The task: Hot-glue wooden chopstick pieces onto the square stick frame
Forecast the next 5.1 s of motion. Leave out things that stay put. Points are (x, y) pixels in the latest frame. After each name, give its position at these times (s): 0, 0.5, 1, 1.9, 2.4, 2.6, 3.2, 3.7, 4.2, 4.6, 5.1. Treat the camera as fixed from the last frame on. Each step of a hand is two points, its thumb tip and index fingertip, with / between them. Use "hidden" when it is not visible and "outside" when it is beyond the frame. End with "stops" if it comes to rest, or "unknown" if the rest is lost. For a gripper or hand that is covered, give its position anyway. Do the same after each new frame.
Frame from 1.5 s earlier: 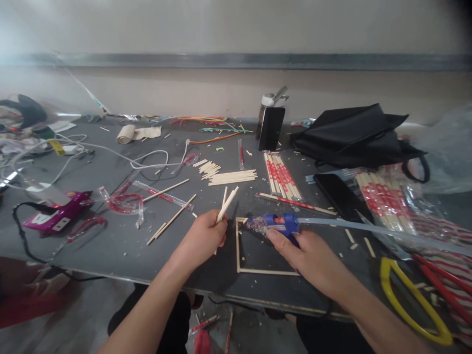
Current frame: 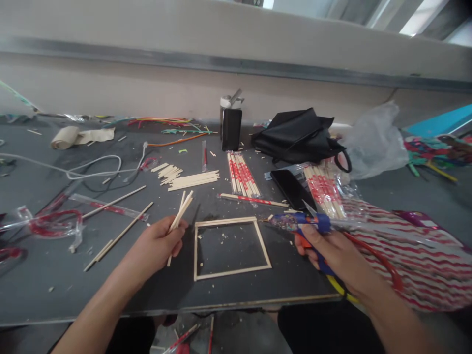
blue hot glue gun: (307, 223) (302, 225) (302, 225) (303, 226) (301, 227) (309, 221) (288, 235) (298, 241) (312, 250) (330, 261) (330, 261)
bundle of wooden chopstick pieces: (179, 214) (180, 214) (180, 215) (180, 215) (179, 215) (180, 214) (169, 215) (204, 233) (178, 216) (184, 216) (186, 216)
single wooden chopstick piece: hidden hidden hidden hidden hidden hidden (199, 208) (238, 239) (225, 223) stops
left hand: (188, 228)/(188, 229) (188, 228)/(187, 229) (187, 228)/(187, 229) (185, 226)/(186, 229) (186, 227)/(187, 228) (186, 227)/(188, 228) (193, 225)/(194, 226) (226, 256)/(225, 254) (188, 228)/(182, 244) (195, 227)/(183, 248) (195, 227)/(180, 247)
right hand: (300, 225)/(296, 245) (293, 226)/(294, 247) (292, 227)/(296, 250) (293, 226)/(297, 249) (291, 228)/(296, 250) (300, 224)/(298, 242) (291, 243)/(294, 231) (262, 229)/(251, 228) (261, 221)/(256, 225) stops

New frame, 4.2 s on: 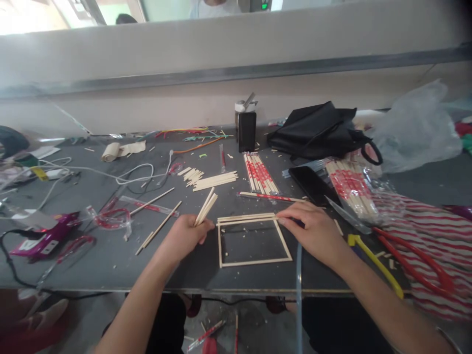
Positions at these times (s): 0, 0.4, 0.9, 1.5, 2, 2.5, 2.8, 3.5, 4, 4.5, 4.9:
blue hot glue gun: (334, 241) (350, 248) stops
bundle of wooden chopstick pieces: (204, 211) (209, 211) (212, 211) (214, 210) (215, 209) (215, 210) (216, 210) (219, 212) (221, 211) (219, 211) (211, 210)

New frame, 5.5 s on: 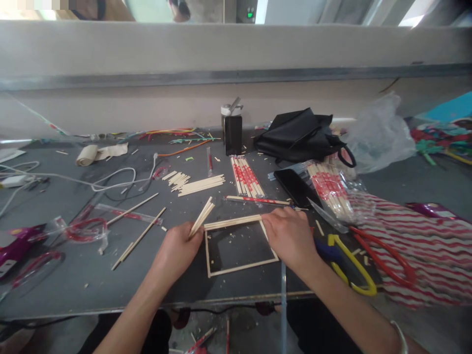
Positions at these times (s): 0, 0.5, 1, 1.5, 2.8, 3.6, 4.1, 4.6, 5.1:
blue hot glue gun: (325, 250) (325, 250) (325, 250) (325, 250) (298, 235) (350, 210) (310, 224) (307, 222) (306, 221)
bundle of wooden chopstick pieces: (201, 218) (201, 219) (201, 216) (190, 214) (181, 215) (187, 218) stops
left hand: (201, 228)/(196, 243) (206, 229)/(204, 231) (207, 229)/(205, 229) (205, 223)/(202, 223) (198, 228)/(197, 232) (202, 229)/(199, 237) stops
right hand: (266, 218)/(265, 225) (259, 216)/(253, 213) (257, 215)/(257, 223) (261, 211)/(258, 211) (309, 242)/(303, 217) (340, 211)/(322, 207) (297, 225)/(296, 239) stops

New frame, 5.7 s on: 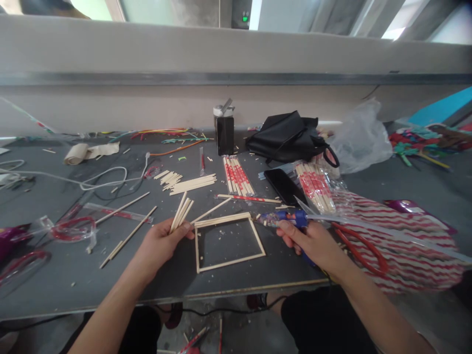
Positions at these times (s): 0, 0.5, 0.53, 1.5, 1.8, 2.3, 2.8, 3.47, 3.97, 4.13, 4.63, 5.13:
blue hot glue gun: (288, 219) (301, 219) (303, 218) (219, 227) (217, 227) (218, 226) (218, 227) (218, 226) (219, 227) (219, 227) (246, 224) (300, 222)
single wooden chopstick piece: (211, 209) (210, 210) (209, 210) (203, 211) stops
left hand: (194, 222)/(192, 235) (192, 222)/(191, 235) (193, 222)/(191, 235) (187, 223)/(191, 235) (187, 223)/(191, 234) (187, 223)/(191, 235) (187, 223)/(191, 235) (187, 224)/(191, 235) (187, 223)/(191, 235) (187, 222)/(191, 234) (185, 222)/(186, 234) (187, 226)/(189, 228)
right hand: (280, 221)/(283, 238) (293, 220)/(291, 238) (295, 219)/(290, 236) (212, 230)/(221, 248) (210, 230)/(219, 245) (210, 230)/(213, 237) (211, 230)/(212, 236) (211, 229)/(215, 238) (212, 229)/(214, 235) (213, 231)/(213, 234) (235, 230)/(237, 239) (288, 228)/(298, 224)

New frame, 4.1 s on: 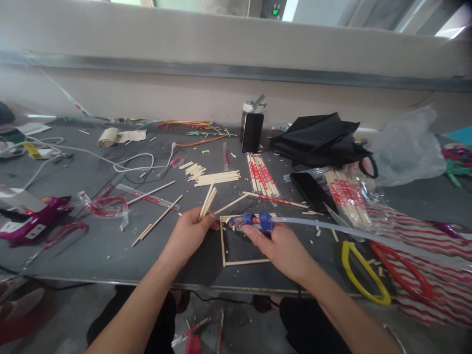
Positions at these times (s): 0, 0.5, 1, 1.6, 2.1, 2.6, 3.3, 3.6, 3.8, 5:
blue hot glue gun: (254, 222) (290, 224) (338, 230) (373, 261) stops
bundle of wooden chopstick pieces: (207, 204) (206, 204) (205, 205) (219, 213) (206, 205) (215, 210) (218, 211) (221, 211) (221, 210) (211, 209)
single wooden chopstick piece: (232, 204) (231, 202) (235, 201) (263, 223) (248, 220) (249, 220) (250, 220) (250, 219) (249, 218) (243, 217)
left hand: (216, 214)/(217, 226) (214, 212)/(213, 224) (218, 217)/(216, 219) (232, 229)/(230, 227) (216, 219)/(210, 232) (219, 224)/(214, 234) (219, 221)/(211, 235) (220, 221)/(210, 235) (220, 220)/(209, 233) (213, 220)/(206, 230)
right hand: (245, 225)/(241, 228) (272, 228)/(270, 237) (318, 234)/(329, 231) (303, 221)/(295, 217) (282, 216)/(274, 218) (278, 218)/(275, 218) (280, 220)/(280, 220) (279, 217)/(277, 217) (279, 215)/(277, 219) (275, 213)/(270, 209)

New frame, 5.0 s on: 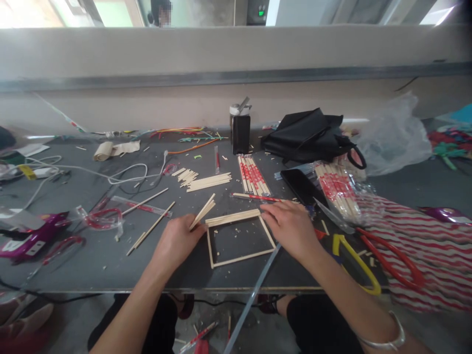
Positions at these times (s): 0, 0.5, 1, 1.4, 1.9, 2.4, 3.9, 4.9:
blue hot glue gun: (333, 256) (333, 256) (333, 256) (333, 256) (333, 256) (333, 256) (333, 256) (317, 242)
left hand: (204, 224)/(198, 235) (206, 225)/(209, 227) (209, 223)/(209, 224) (208, 223)/(209, 224) (209, 225)/(209, 223) (203, 229)/(204, 232) (206, 225)/(199, 240) (210, 233)/(200, 243)
right hand: (265, 213)/(260, 209) (260, 212)/(255, 210) (260, 212)/(256, 216) (260, 210)/(254, 208) (259, 211)/(256, 213) (267, 214)/(261, 216) (265, 216)/(259, 220) (302, 244)/(309, 216)

